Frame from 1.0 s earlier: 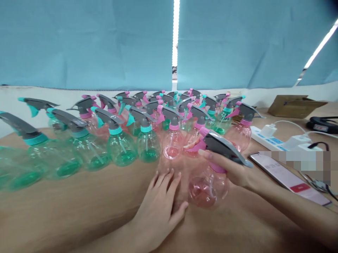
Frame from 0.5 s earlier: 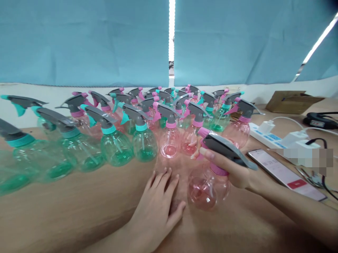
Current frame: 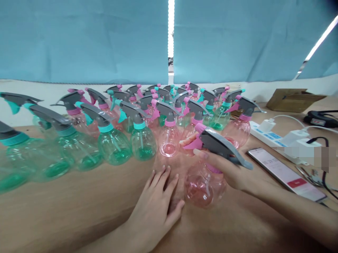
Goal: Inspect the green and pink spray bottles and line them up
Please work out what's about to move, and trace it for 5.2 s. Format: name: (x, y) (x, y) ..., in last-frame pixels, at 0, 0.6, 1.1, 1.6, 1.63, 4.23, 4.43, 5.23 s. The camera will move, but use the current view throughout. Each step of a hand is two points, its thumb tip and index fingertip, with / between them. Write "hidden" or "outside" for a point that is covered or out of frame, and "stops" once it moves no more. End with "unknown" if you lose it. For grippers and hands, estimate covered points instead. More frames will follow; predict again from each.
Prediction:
pink spray bottle with grey trigger head: (209, 173) (209, 173) (209, 173) (210, 173) (211, 174) (212, 173) (216, 175) (212, 172)
left hand: (180, 201)/(179, 177) (181, 201)/(179, 177) (181, 201)/(179, 177) (181, 201)/(179, 177) (181, 201)/(179, 177) (180, 199)/(179, 177) (185, 200)/(183, 175) (197, 203)/(193, 171)

